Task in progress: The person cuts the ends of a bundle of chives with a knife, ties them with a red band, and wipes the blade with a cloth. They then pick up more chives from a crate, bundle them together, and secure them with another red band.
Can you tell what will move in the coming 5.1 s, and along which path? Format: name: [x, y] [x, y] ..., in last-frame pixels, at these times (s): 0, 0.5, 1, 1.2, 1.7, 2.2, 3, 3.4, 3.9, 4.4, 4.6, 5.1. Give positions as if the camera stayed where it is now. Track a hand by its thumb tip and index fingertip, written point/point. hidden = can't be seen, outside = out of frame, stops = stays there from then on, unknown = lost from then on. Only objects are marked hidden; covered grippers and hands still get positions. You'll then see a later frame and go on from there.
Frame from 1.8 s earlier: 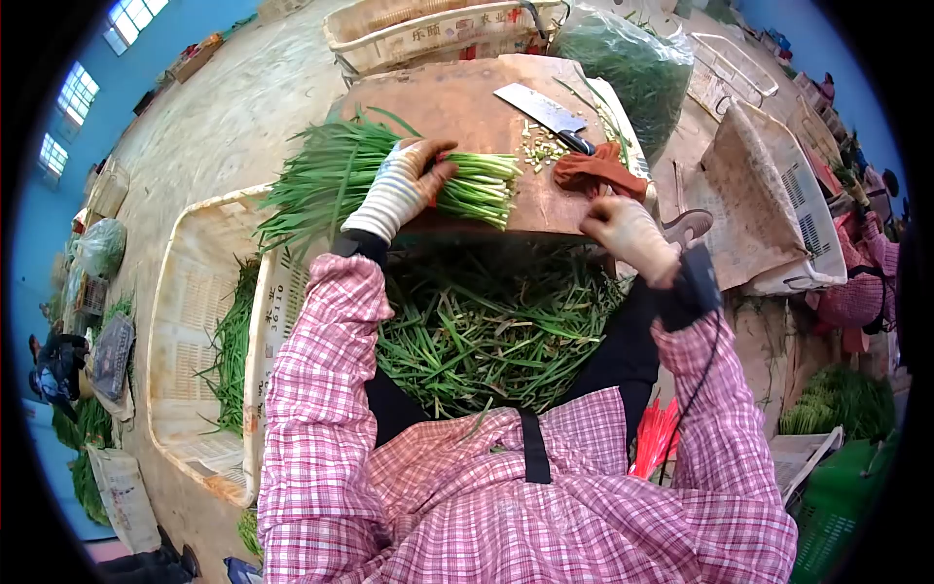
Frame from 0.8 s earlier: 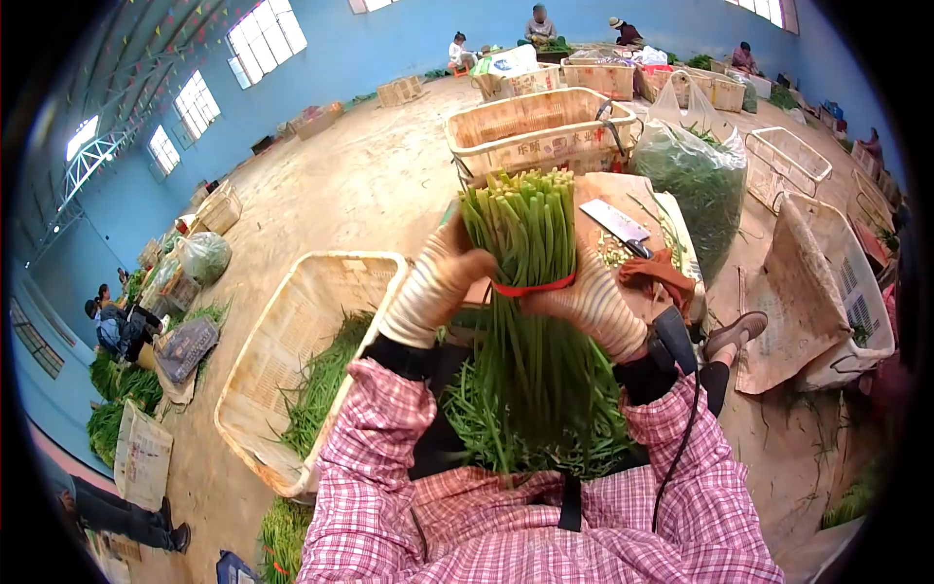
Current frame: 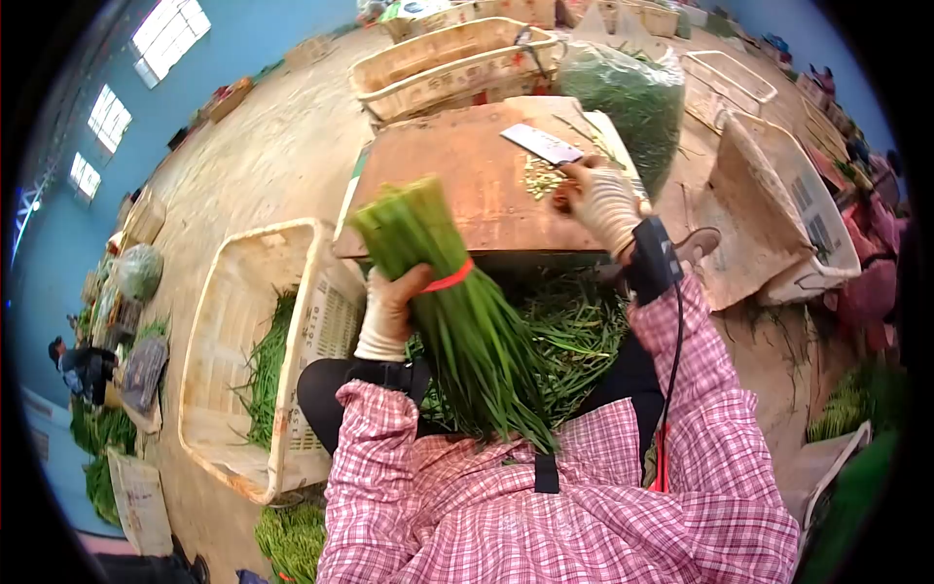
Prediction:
chive bundle tied with red band: [458, 314] [520, 310] [518, 339] [517, 337] [500, 327] [500, 330] [506, 341] [504, 339] [484, 320] [344, 147] [379, 201] [389, 193]
reddish-brown cloth: [572, 191] [532, 212] [527, 254] [565, 234] [554, 250] [515, 264] [519, 247] [575, 218] stops
left hand: [430, 268]/[424, 234] [543, 262]/[526, 231] [551, 283]/[539, 252] [544, 297]/[530, 269] [508, 279]/[512, 259] [487, 281]/[507, 258] [521, 309]/[523, 273] [518, 316]/[524, 274] [474, 295]/[477, 245] [400, 139]/[408, 84] [419, 191]/[432, 157] [456, 208]/[452, 145]
right hand: [556, 198]/[559, 170] [533, 211]/[522, 192] [538, 244]/[527, 209] [559, 202]/[544, 190] [553, 235]/[531, 202] [505, 231]/[492, 213] [485, 232]/[482, 232] [512, 181]/[489, 150] [594, 152]/[583, 147] [593, 195]/[590, 166] [595, 186]/[590, 166] [580, 180]/[587, 158]

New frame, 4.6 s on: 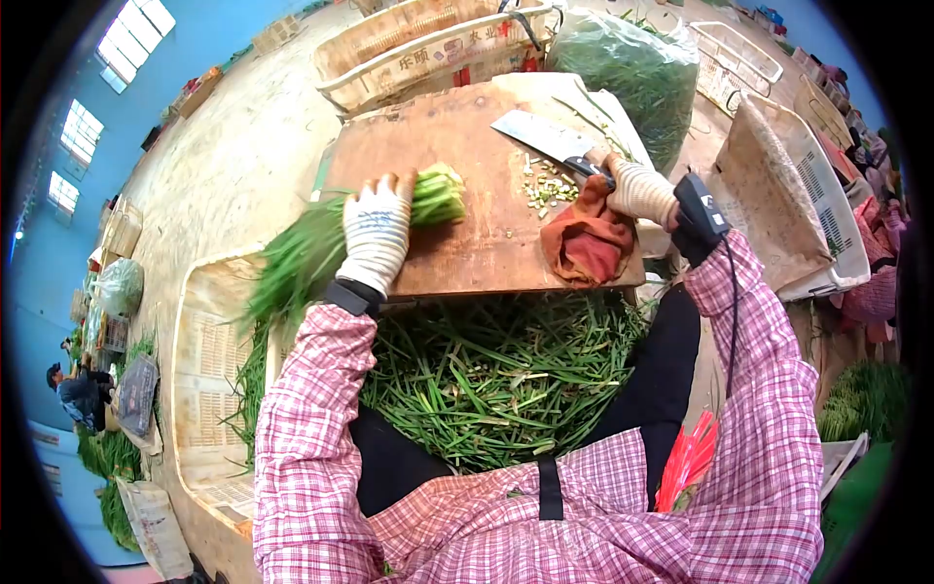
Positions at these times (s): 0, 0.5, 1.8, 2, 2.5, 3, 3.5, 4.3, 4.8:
chive bundle tied with red band: [343, 234] [353, 224] [364, 202] [367, 202] [348, 214] [333, 269] outside outside hidden
cleaver with black handle: [549, 142] [571, 143] [496, 193] [489, 168] [506, 143] stops
left hand: [392, 214]/[405, 169] [441, 234]/[430, 153] [459, 235]/[451, 179] [460, 234]/[451, 175] [411, 221]/[376, 161] [355, 260]/[380, 241] outside/[186, 577] outside [312, 502]/[322, 496]
right hand: [612, 196]/[606, 169] [606, 209]/[612, 173] [496, 246]/[512, 236] [488, 222]/[489, 235] [502, 187]/[527, 133] [459, 290]/[432, 226] [521, 289]/[496, 282] [524, 339]/[518, 327] [718, 365]/[712, 358]

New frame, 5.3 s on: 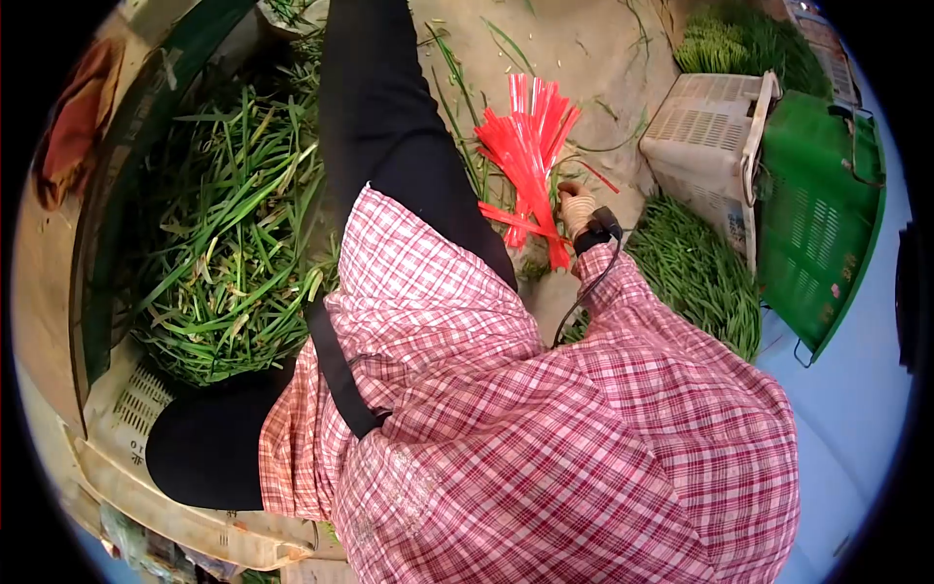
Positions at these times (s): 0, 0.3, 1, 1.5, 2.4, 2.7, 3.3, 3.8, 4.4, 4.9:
single red tie band: hidden hidden hidden hidden [145, 355] [100, 347] hidden hidden [178, 281] [116, 367]
bunch of red tie bands: [531, 161] [527, 156] [525, 155] [529, 160] [463, 244] stops
pile of small chive end trimmings: [67, 118] [67, 118] [67, 118] [67, 118] [67, 118] [67, 118] hidden [59, 218] [63, 249] hidden
left hand: [221, 495]/[223, 478] [218, 507]/[216, 490] [232, 538]/[223, 524] [169, 558]/[151, 541] [71, 414]/[79, 361] [57, 390]/[74, 357] [63, 154]/[70, 133] [117, 156]/[101, 136] [193, 289]/[179, 266] [141, 416]/[124, 388]
right hand: [560, 189]/[561, 186] [509, 220]/[515, 213] [514, 210]/[516, 200] [515, 205]/[525, 200] [77, 200]/[63, 182] unknown

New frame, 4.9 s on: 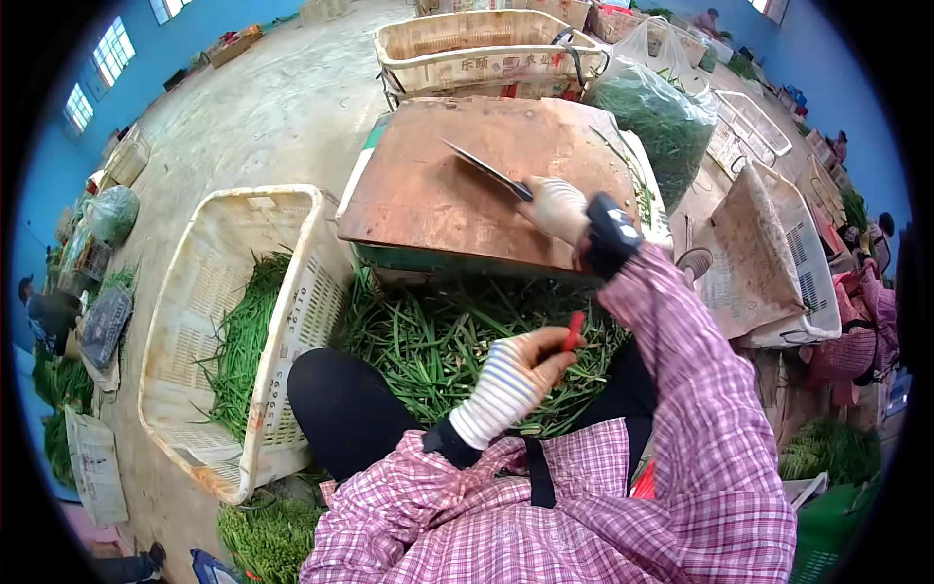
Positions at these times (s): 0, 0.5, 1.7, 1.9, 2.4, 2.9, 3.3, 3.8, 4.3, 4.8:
cleaver with black handle: [489, 171] [591, 161] stops
single red tie band: [574, 331] [441, 271] [495, 244] [497, 212] [484, 182] [455, 179] stops
white plastic crate: [241, 336] [241, 336] [241, 336] [241, 336] [241, 336] [237, 336] [242, 334] [254, 358] stops
left hand: [574, 357]/[579, 342] [377, 259]/[401, 253] [370, 212]/[387, 207] [402, 176]/[405, 177] [437, 167]/[413, 145] [198, 315]/[200, 313] [271, 340]/[269, 339] [182, 296]/[179, 286] [261, 403]/[262, 398] [275, 397]/[254, 416]
right hand: [520, 209]/[527, 195] [613, 196]/[622, 183] [606, 211]/[591, 220] [599, 187]/[591, 196] [566, 178]/[560, 177] [386, 232]/[381, 231] [260, 281]/[256, 276] stops

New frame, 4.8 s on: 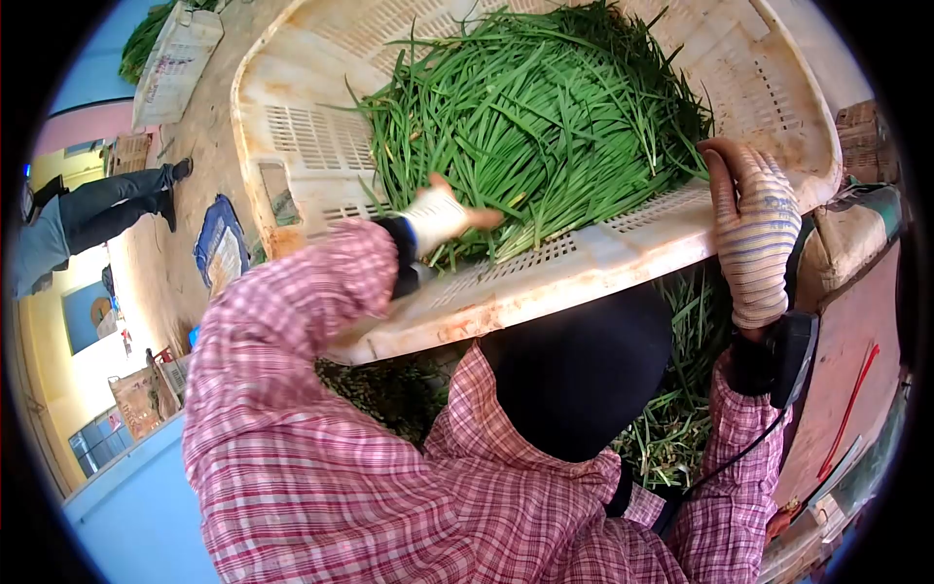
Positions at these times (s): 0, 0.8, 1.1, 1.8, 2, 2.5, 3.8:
white plastic crate: [533, 146] [548, 142] [545, 139] [540, 138] [529, 113] stops
bunch of loose untrimmed chives: hidden [503, 139] [500, 135] [484, 107] [482, 108] [470, 100] [525, 86]
left hand: [500, 218]/[434, 180] [474, 163]/[444, 126] [462, 128]/[385, 110] [453, 179]/[420, 114] [450, 174]/[445, 131] [431, 116]/[456, 112] [477, 172]/[473, 141]
right hand: [712, 155]/[713, 146] [713, 157]/[716, 150] [713, 157]/[716, 149] [704, 163]/[712, 150] [610, 189]/[612, 72] [456, 173]/[408, 79] [478, 95]/[484, 50]

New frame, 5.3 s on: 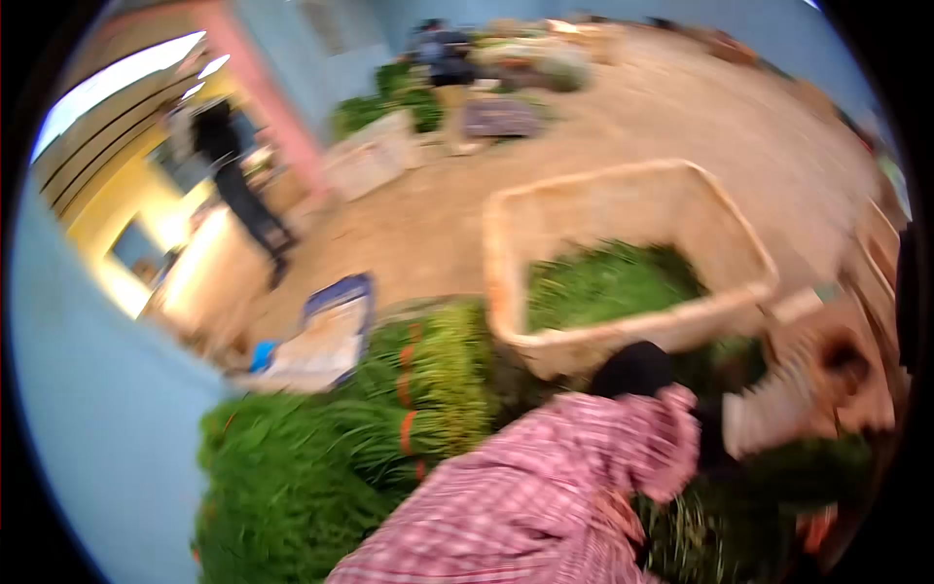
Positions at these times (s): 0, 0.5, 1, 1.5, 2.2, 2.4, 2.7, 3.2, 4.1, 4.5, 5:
bunch of loose untrimmed chives: [795, 474] [746, 498] [745, 473] [827, 489] [842, 499] [867, 456] [867, 355] [856, 286] [850, 401] [828, 497] [822, 408]
left hand: [861, 374]/[854, 415] [727, 435]/[756, 475] [750, 449]/[763, 460] [772, 509]/[796, 486] [782, 537]/[816, 508] [815, 497]/[832, 481] [866, 377]/[887, 350] [848, 327]/[863, 285] [815, 452]/[836, 382] [783, 416]/[784, 505] [849, 403]/[851, 404]
right hand: [877, 444]/[874, 427] [697, 561]/[726, 536] [695, 533]/[697, 519] [787, 506]/[807, 474] [798, 511]/[819, 493] [849, 470]/[864, 447] [897, 334]/[898, 307] [845, 283]/[852, 271] [825, 402]/[826, 393] [813, 472]/[827, 444] [802, 497]/[838, 464]

